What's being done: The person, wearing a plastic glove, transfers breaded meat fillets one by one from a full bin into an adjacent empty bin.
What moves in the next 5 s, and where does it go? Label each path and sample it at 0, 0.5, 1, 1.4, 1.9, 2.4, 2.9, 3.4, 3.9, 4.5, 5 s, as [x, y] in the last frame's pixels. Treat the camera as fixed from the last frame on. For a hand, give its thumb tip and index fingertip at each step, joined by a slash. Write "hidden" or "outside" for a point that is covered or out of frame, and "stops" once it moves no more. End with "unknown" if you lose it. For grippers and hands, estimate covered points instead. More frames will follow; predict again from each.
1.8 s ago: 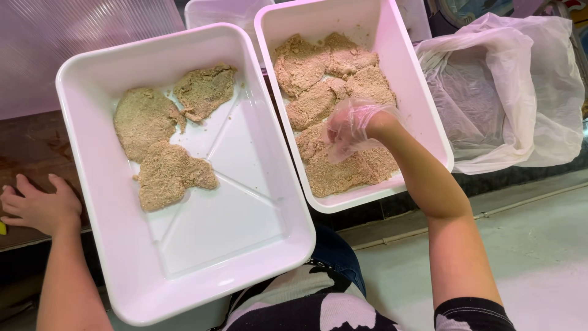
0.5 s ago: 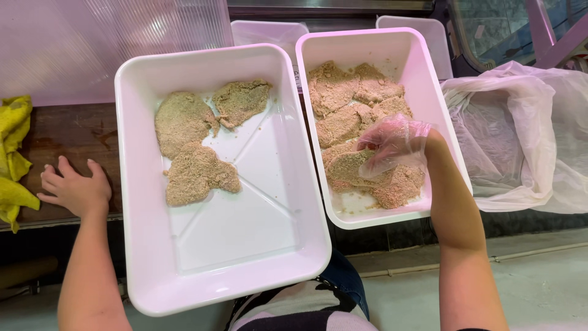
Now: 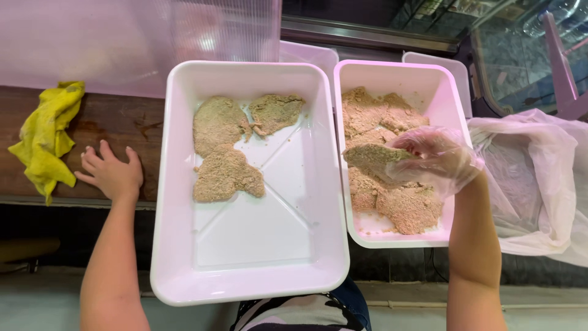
rounded triangular breaded fillet: [375, 162] [297, 160] [282, 160] [276, 158] [287, 158] stops
oval breaded fillet: [420, 150] [420, 150] [420, 150] [420, 150] [420, 150] [420, 150] [427, 154] [423, 159] [426, 157] [419, 144] [409, 141]
right hand: [395, 170]/[393, 148] [300, 156]/[306, 149] [284, 149]/[291, 139] [269, 167]/[269, 143] [364, 122]/[359, 103] [413, 135]/[424, 126] [408, 142]/[424, 131] [405, 147]/[427, 128] [427, 143]/[431, 134] [431, 138]/[430, 128] [424, 141]/[424, 125]

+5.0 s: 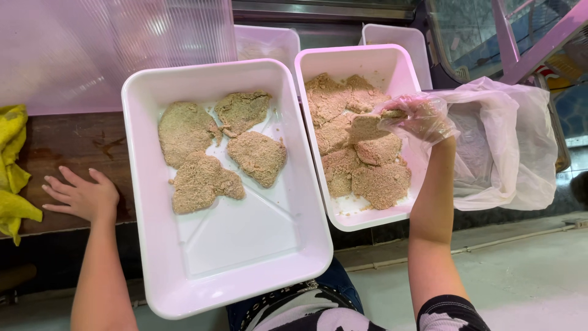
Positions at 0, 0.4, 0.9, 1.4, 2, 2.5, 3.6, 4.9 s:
oval breaded fillet: [372, 125] [360, 114] [270, 232] [228, 242] [222, 233] [226, 236] stops
tapered breaded fillet: [379, 148] [379, 148] [379, 148] [379, 148] [379, 148] [379, 148] [377, 142] [384, 108]
left hand: [92, 172]/[59, 169] [89, 177]/[55, 180] [89, 170]/[55, 172] [89, 168]/[55, 170] [89, 166]/[55, 168] [96, 166]/[58, 168] [103, 164]/[72, 164] [100, 165]/[71, 164]
right hand: [386, 125]/[384, 110] [375, 122]/[379, 107] [270, 224]/[256, 226] [198, 243]/[207, 233] [250, 252]/[259, 242] [285, 231]/[276, 219] [368, 131]/[382, 125] [392, 114]/[400, 99]

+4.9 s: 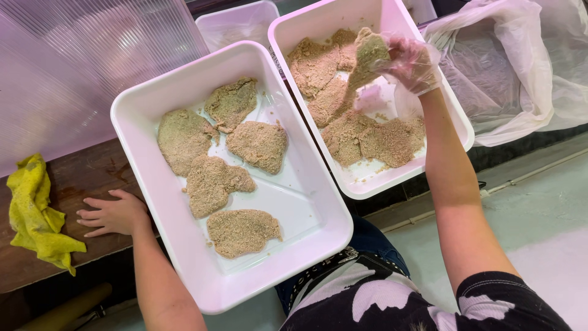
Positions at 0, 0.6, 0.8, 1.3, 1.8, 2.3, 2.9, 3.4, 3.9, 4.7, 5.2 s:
tapered breaded fillet: [367, 63] [367, 63] [366, 62] [329, 121] [280, 203] [282, 206] [291, 204] [294, 209] [296, 202] stops
right hand: [375, 68]/[381, 48] [382, 51]/[380, 52] [369, 65]/[375, 58] [343, 130]/[345, 112] [312, 199]/[295, 209] [287, 235]/[259, 218] [271, 225]/[255, 214] [264, 216]/[263, 210] [239, 224]/[234, 214] [211, 195]/[203, 167] [208, 187]/[194, 170]

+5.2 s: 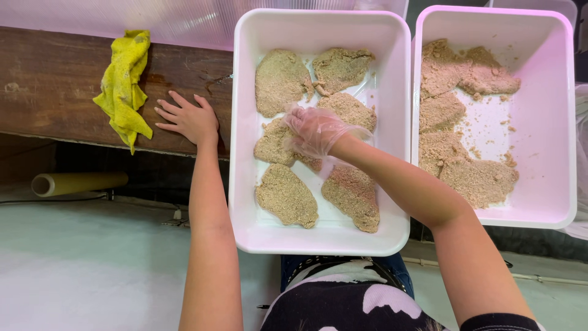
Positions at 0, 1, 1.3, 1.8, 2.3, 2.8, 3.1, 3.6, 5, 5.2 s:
rounded triangular breaded fillet: [350, 110] [338, 124] [338, 125] [337, 122] [345, 123] stops
broad breaded fillet: [479, 181] [479, 181] [479, 181] [479, 181] [479, 181] [486, 186] [488, 188] [493, 187] [456, 140] [447, 138]
right hand: [299, 138]/[291, 116] [325, 125]/[338, 104] [321, 124]/[339, 104] [329, 126]/[343, 111] [480, 74]/[489, 93] [481, 164]/[474, 160] [483, 174]/[482, 162] [496, 182]/[485, 170] [457, 88]/[480, 59] [449, 88]/[455, 76]

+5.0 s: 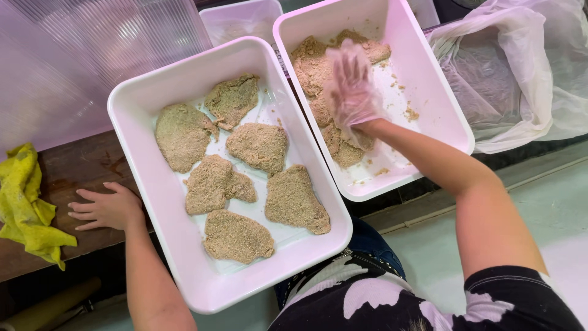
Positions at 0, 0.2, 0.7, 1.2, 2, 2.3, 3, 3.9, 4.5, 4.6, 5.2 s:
broad breaded fillet: [354, 124] [350, 123] [352, 104] [357, 125] [361, 131] [359, 136] [298, 151] [286, 203] [282, 206] [283, 205] [276, 233]
right hand: [327, 84]/[334, 52] [325, 84]/[328, 70] [318, 130]/[309, 102] [346, 97]/[351, 87] [364, 112]/[381, 118] [368, 136]/[369, 121] [314, 148]/[300, 138] [309, 238]/[290, 234] [266, 220]/[265, 186] [264, 224]/[259, 180] [265, 229]/[258, 231]

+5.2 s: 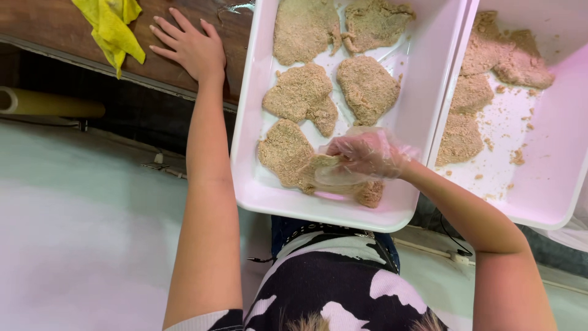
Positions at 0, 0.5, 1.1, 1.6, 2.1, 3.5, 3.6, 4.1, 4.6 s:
broad breaded fillet: [326, 173] [297, 154] [292, 159] stops
right hand: [340, 164]/[333, 161] [297, 136]/[312, 134] [277, 144]/[303, 146] [290, 145]/[317, 145] [331, 169]/[347, 159] [477, 110]/[491, 124] [480, 112]/[488, 121] [483, 115]/[508, 121] [485, 119]/[513, 122]

